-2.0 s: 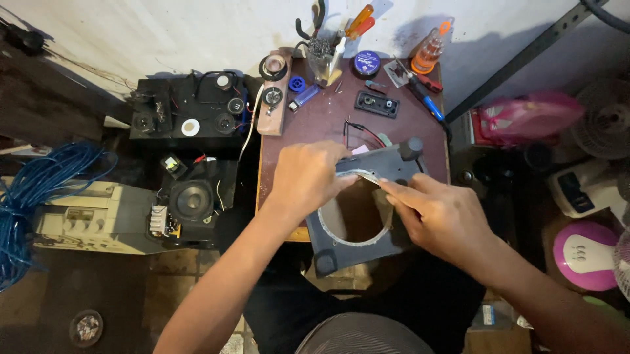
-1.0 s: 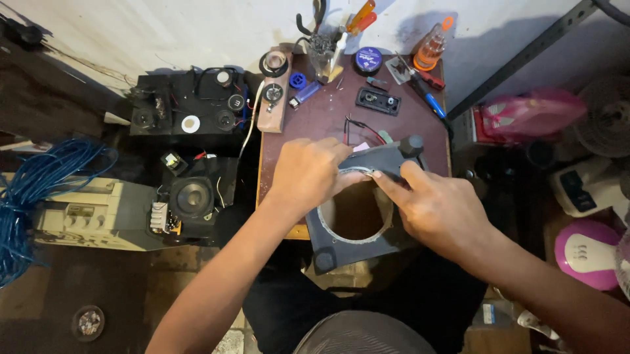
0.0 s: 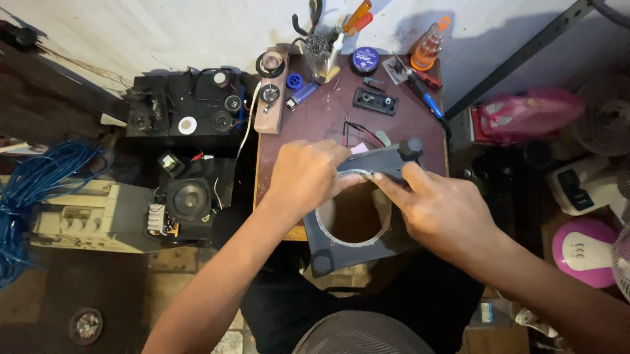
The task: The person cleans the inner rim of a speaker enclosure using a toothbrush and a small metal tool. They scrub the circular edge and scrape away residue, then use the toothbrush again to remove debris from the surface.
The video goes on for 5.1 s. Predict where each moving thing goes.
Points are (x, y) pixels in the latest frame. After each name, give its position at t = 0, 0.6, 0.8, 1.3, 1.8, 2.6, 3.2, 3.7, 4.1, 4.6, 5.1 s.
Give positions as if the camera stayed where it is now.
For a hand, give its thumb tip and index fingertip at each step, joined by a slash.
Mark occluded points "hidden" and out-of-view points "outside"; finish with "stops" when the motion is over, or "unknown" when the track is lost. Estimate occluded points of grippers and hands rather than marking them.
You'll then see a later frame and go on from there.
dark grey speaker enclosure: (362, 207) (364, 209) (362, 207) (357, 194) (359, 192) (355, 193) stops
small metal blade tool with red and black handle: (377, 177) (379, 180) (386, 186) (423, 192) (438, 174) hidden hidden hidden hidden hidden hidden
green toothbrush: (384, 139) (384, 139) (384, 139) (384, 139) (384, 139) (449, 162) (431, 174) (415, 188) (394, 243) (389, 243) (399, 247)
left hand: (357, 182)/(347, 157) (348, 183)/(350, 156) (345, 181)/(351, 157) (365, 154)/(367, 135) (333, 147)/(360, 131) (320, 139)/(348, 123) (318, 141)/(348, 126) (317, 142)/(349, 130) (322, 138)/(350, 127) (330, 132)/(347, 119) (333, 132)/(347, 120)
right hand: (407, 192)/(377, 177) (406, 198)/(378, 177) (405, 204)/(385, 186) (425, 210)/(424, 186) (437, 183)/(439, 169) (468, 184)/(468, 174) (463, 191)/(451, 162) (453, 199)/(435, 173) (440, 251)/(410, 230) (432, 251)/(410, 229) (440, 252)/(417, 230)

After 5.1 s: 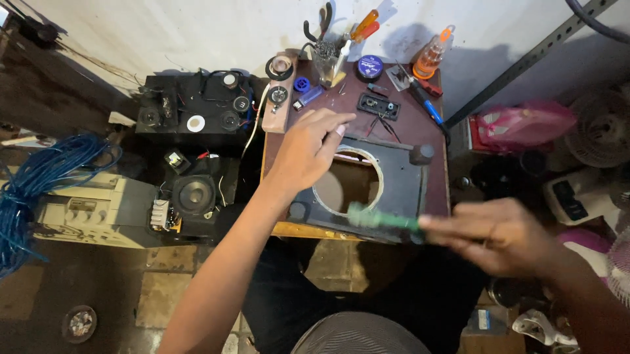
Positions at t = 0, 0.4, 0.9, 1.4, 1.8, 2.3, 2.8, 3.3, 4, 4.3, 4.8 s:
small metal blade tool with red and black handle: hidden hidden hidden hidden hidden (428, 192) (430, 187) (400, 185) (386, 174) (381, 169) (389, 173)
green toothbrush: (406, 223) (423, 216) (433, 182) hidden hidden hidden hidden hidden hidden hidden hidden
left hand: (341, 127)/(354, 117) (343, 127)/(355, 119) (353, 137)/(360, 130) (384, 245)/(380, 245) (388, 243)/(383, 239) (367, 158)/(364, 116) (362, 161)/(361, 136) (355, 159)/(356, 136) stops
right hand: (440, 243)/(419, 221) (446, 228)/(429, 211) (433, 188)/(426, 192) (417, 189)/(418, 199) (415, 191)/(425, 206) (427, 199)/(427, 185) (430, 197)/(423, 181) (398, 189)/(392, 178) (394, 187)/(395, 192) (390, 181)/(393, 190) (397, 181)/(401, 190)

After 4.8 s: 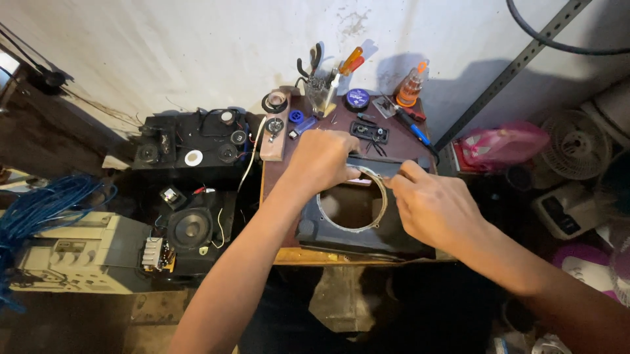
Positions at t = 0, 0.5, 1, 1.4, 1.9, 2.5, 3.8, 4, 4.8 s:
small metal blade tool with red and black handle: (388, 182) (378, 177) (371, 176) (389, 182) (390, 178) (392, 180) (393, 178) (391, 176) (398, 179)
right hand: (396, 189)/(401, 199) (384, 188)/(390, 191) (380, 188)/(383, 188) (397, 192)/(404, 197) (402, 189)/(404, 196) (406, 192)/(405, 193) (406, 191)/(411, 196) (401, 190)/(407, 195) (411, 190)/(418, 198)

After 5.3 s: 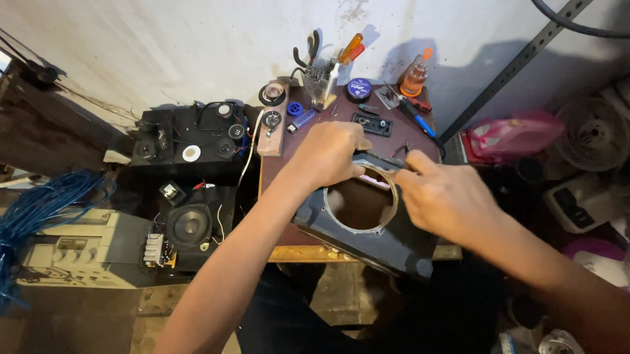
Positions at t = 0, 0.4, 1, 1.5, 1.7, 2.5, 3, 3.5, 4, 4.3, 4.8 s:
small metal blade tool with red and black handle: (394, 175) (390, 175) (382, 171) (434, 174) (438, 176) (436, 176) (436, 175) (435, 175) (436, 174) (436, 175) (410, 181)
left hand: (364, 171)/(362, 150) (362, 170)/(362, 152) (362, 173)/(363, 153) (383, 176)/(377, 150) (375, 170)/(373, 157) (371, 167)/(365, 169) (362, 164)/(360, 167) (361, 121)/(365, 129) (393, 162)/(378, 158) (375, 165)/(376, 149) (368, 172)/(377, 148)
right hand: (404, 187)/(411, 193) (404, 187)/(411, 192) (396, 183)/(405, 190) (434, 176)/(424, 168) (437, 180)/(429, 170) (436, 180)/(428, 169) (436, 179)/(429, 169) (436, 179)/(427, 169) (435, 178)/(427, 168) (435, 179)/(428, 169) (410, 184)/(411, 186)

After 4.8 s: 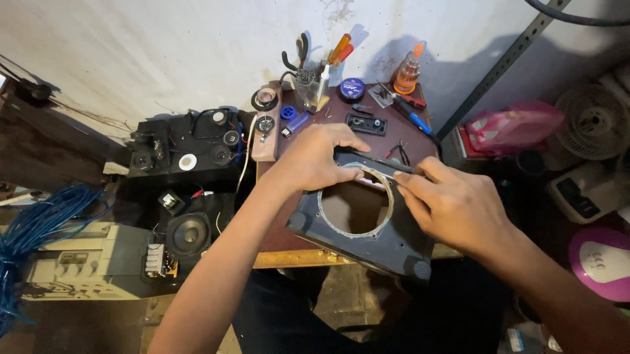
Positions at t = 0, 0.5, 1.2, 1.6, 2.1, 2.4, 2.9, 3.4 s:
small metal blade tool with red and black handle: (402, 182) (393, 179) (390, 175) (391, 177) (394, 174) (392, 174) (390, 172) (381, 169)
right hand: (401, 185)/(402, 186) (395, 181)/(404, 190) (390, 179)/(400, 190) (392, 180)/(400, 189) (396, 178)/(404, 184) (395, 179)/(404, 185) (391, 175)/(396, 179) (382, 175)/(387, 178)

